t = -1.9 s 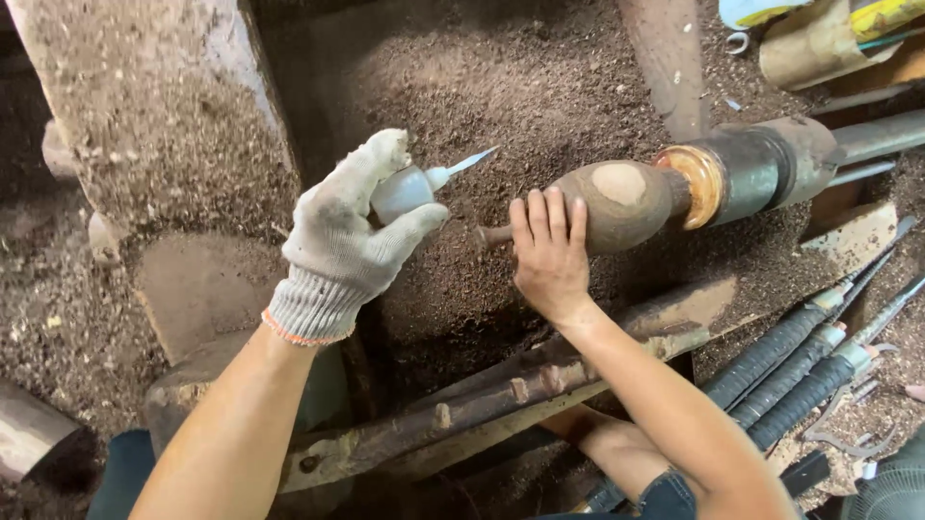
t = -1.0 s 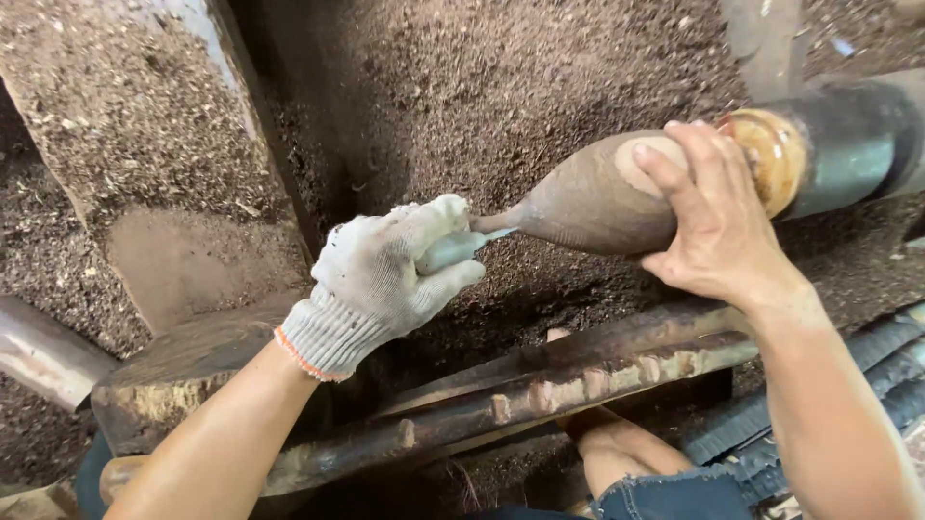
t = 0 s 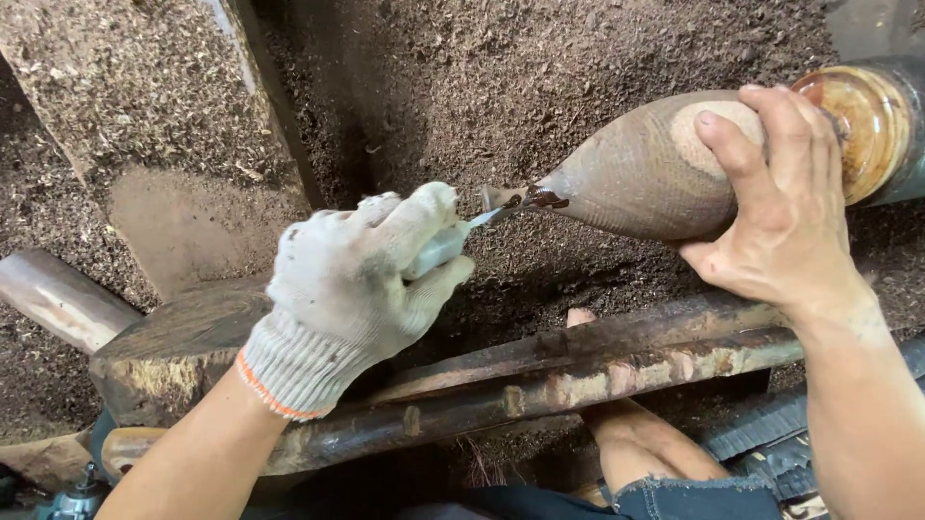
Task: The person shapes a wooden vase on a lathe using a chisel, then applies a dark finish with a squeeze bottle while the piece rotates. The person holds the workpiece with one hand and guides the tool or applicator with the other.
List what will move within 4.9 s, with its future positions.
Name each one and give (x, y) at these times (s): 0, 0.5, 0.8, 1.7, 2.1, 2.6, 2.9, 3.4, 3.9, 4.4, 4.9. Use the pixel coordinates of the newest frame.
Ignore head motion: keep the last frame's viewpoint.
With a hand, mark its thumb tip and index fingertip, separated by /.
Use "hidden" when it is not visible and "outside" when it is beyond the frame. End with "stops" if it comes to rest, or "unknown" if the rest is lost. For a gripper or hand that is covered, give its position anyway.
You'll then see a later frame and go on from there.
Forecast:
small plastic squeeze bottle with thin nozzle: (438, 250) (444, 246) (431, 260) (425, 264) (438, 261) (430, 271) (449, 267) (461, 259) (453, 257) (341, 246) (287, 213)
left hand: (471, 264)/(452, 208) (477, 258)/(450, 201) (462, 275)/(436, 205) (462, 277)/(434, 206) (474, 268)/(447, 203) (466, 271)/(433, 205) (485, 280)/(460, 219) (489, 263)/(468, 211) (487, 276)/(464, 201) (395, 265)/(360, 184) (342, 245)/(259, 133)
right hand: (698, 228)/(705, 122) (683, 214)/(703, 132) (680, 213)/(699, 133) (683, 234)/(682, 101) (680, 228)/(678, 106) (681, 216)/(691, 138) (651, 227)/(697, 209) (660, 225)/(676, 143) (657, 227)/(682, 173) (555, 327)/(536, 309) (444, 233)/(429, 208)

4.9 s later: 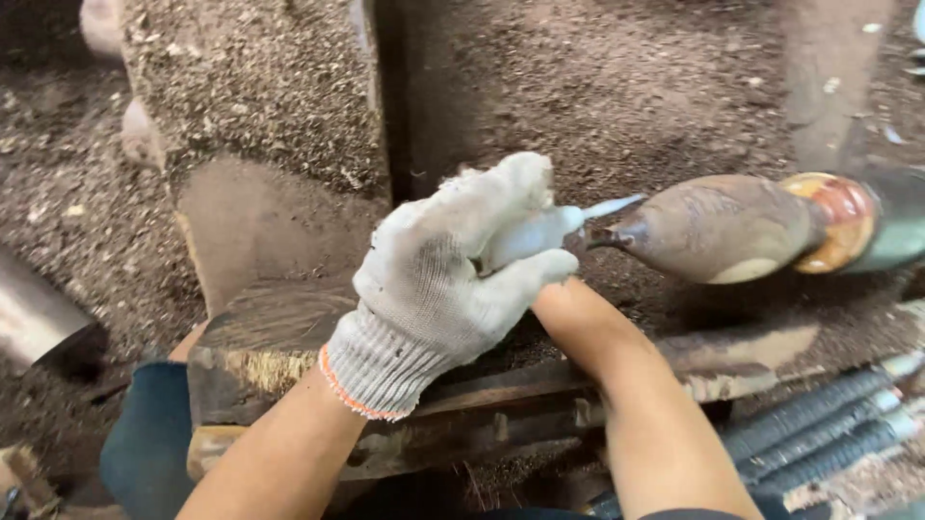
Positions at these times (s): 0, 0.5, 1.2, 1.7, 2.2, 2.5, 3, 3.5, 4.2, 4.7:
small plastic squeeze bottle with thin nozzle: (532, 235) (533, 240) (548, 259) (568, 280) (546, 276) (584, 281) (580, 288) (592, 289) (603, 285) (600, 289)
turned wooden vase: (718, 228) (718, 228) (718, 241) (720, 242) (721, 247) (728, 245) (723, 245) (729, 241) (712, 241) (708, 238)
left hand: (574, 268)/(537, 170) (570, 267)/(542, 164) (594, 286)/(578, 198) (607, 308)/(588, 214) (574, 293)/(562, 227) (606, 306)/(599, 236) (596, 304)/(595, 242) (612, 304)/(609, 242) (620, 297)/(618, 238) (616, 287)/(615, 241)
right hand: (481, 265)/(470, 240) (562, 293)/(572, 276) (597, 245)/(629, 211) (612, 245)/(624, 210) (657, 349)/(663, 324) (731, 265)/(760, 216) (698, 309)/(749, 199) (680, 294)/(731, 202) (721, 228)/(730, 196) (708, 204)/(715, 187)

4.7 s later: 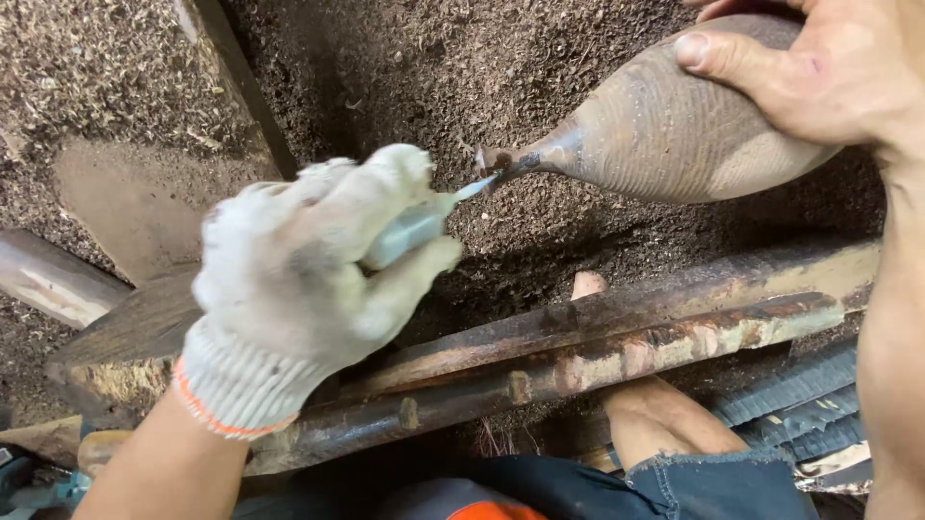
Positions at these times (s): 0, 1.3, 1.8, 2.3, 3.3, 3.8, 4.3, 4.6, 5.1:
small plastic squeeze bottle with thin nozzle: (408, 231) (425, 232) (434, 218) (432, 226) (410, 222) (391, 250) (412, 236) (431, 235) (426, 244)
turned wooden vase: (697, 111) hidden hidden (698, 108) (700, 126) (686, 131) (681, 131) (684, 132) (675, 133)
left hand: (447, 222)/(409, 157) (476, 237)/(432, 158) (481, 228)/(439, 152) (479, 235)/(438, 156) (457, 237)/(411, 148) (428, 263)/(398, 193) (454, 255)/(424, 182) (468, 251)/(440, 175) (469, 256)/(445, 178)

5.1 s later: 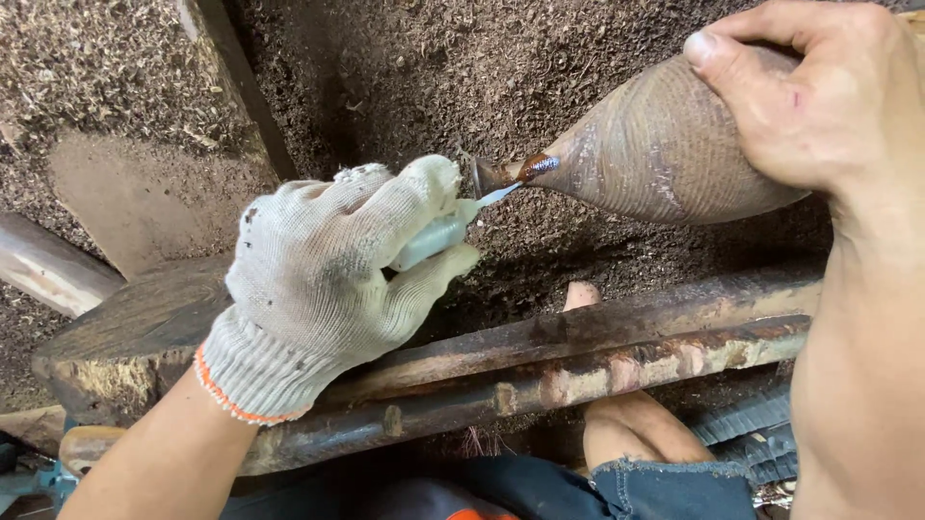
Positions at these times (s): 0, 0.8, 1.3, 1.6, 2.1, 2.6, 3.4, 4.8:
small plastic squeeze bottle with thin nozzle: (432, 238) (457, 223) (373, 241) (401, 237) (545, 242) (564, 253) (564, 247) (437, 217)
left hand: (475, 252)/(456, 172) (496, 242)/(467, 157) (423, 267)/(384, 172) (460, 253)/(426, 164) (591, 265)/(574, 173) (604, 270)/(591, 179) (602, 266)/(592, 172) (509, 237)/(463, 155)
right hand: (718, 62)/(723, 40) (720, 56)/(722, 36) (773, 111)/(765, 73) (741, 141)/(747, 91) (752, 56)/(707, 54) (737, 29)/(716, 41) (897, 44)/(829, 37) (918, 96)/(858, 73)

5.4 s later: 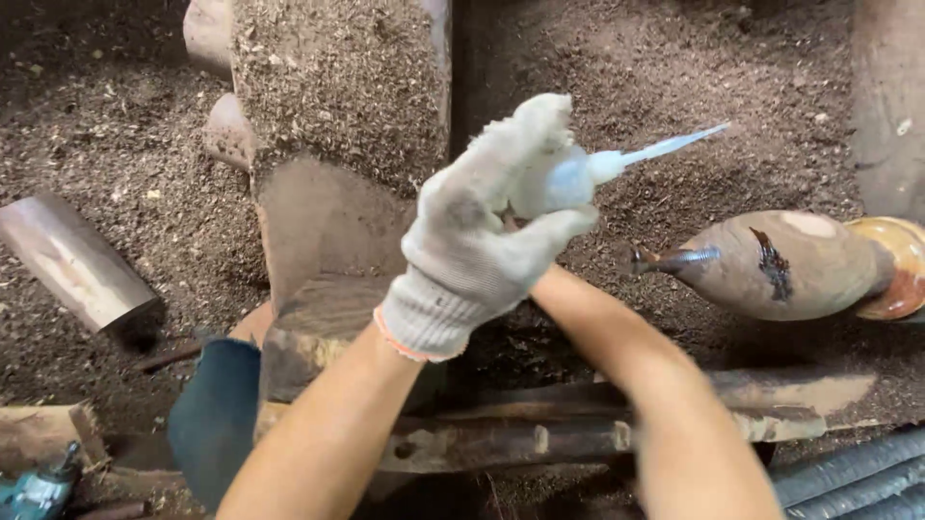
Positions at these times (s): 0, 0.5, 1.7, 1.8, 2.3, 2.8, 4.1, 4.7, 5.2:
small plastic squeeze bottle with thin nozzle: (556, 182) (571, 200) (576, 237) (566, 234) (556, 247) (554, 247) (730, 339) (751, 342) (740, 329)
turned wooden vase: (773, 264) (773, 264) (778, 312) (749, 300) (785, 293) (810, 297) (763, 274) (755, 269) (752, 270)
left hand: (584, 209)/(557, 108) (597, 232)/(588, 132) (602, 262)/(594, 182) (594, 263)/(587, 181) (576, 281)/(572, 191) (575, 283)/(567, 196) (748, 365)/(749, 294) (762, 365)/(778, 302) (760, 348)/(764, 289)
right hand: (453, 275)/(446, 242) (437, 280)/(427, 271) (718, 296)/(748, 264) (726, 284)/(747, 255) (684, 291)/(706, 270) (663, 299)/(724, 199) (720, 338)/(847, 244) (724, 335)/(837, 239) (728, 337)/(828, 238)

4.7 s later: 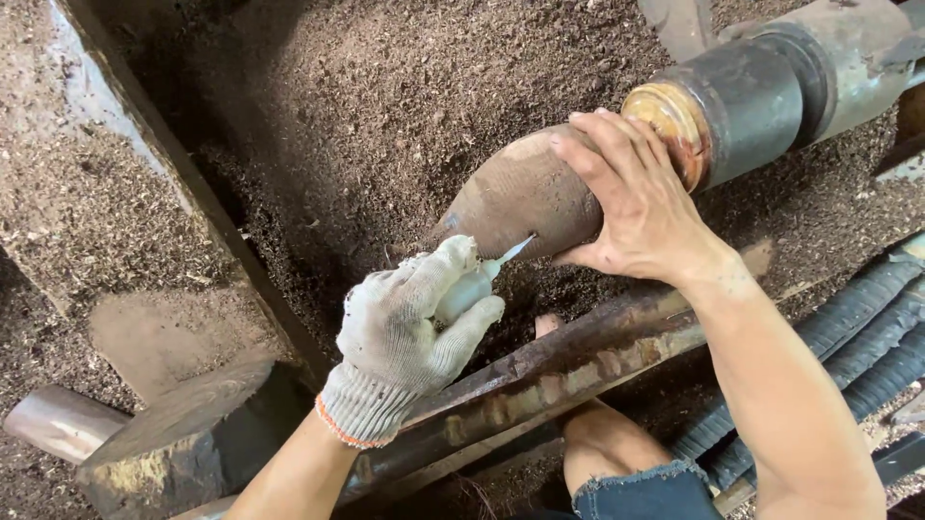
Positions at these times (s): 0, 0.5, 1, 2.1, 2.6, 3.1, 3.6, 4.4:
small plastic squeeze bottle with thin nozzle: (465, 290) (442, 285) (436, 277) (397, 280) (407, 273) (409, 271) (395, 275) (371, 272)
turned wooden vase: (529, 196) (532, 197) (546, 200) (548, 191) (543, 185) (539, 189) (541, 192) (550, 196)
left hand: (496, 305)/(469, 243) (478, 292)/(447, 238) (468, 284)/(432, 231) (434, 288)/(394, 230) (433, 287)/(408, 224) (432, 278)/(406, 223) (433, 288)/(398, 226) (411, 288)/(370, 222)
right hand: (556, 266)/(558, 137) (564, 266)/(553, 139) (591, 256)/(557, 143) (588, 227)/(566, 159) (587, 232)/(556, 138) (587, 244)/(544, 135) (568, 221)/(565, 163) (584, 219)/(587, 149)

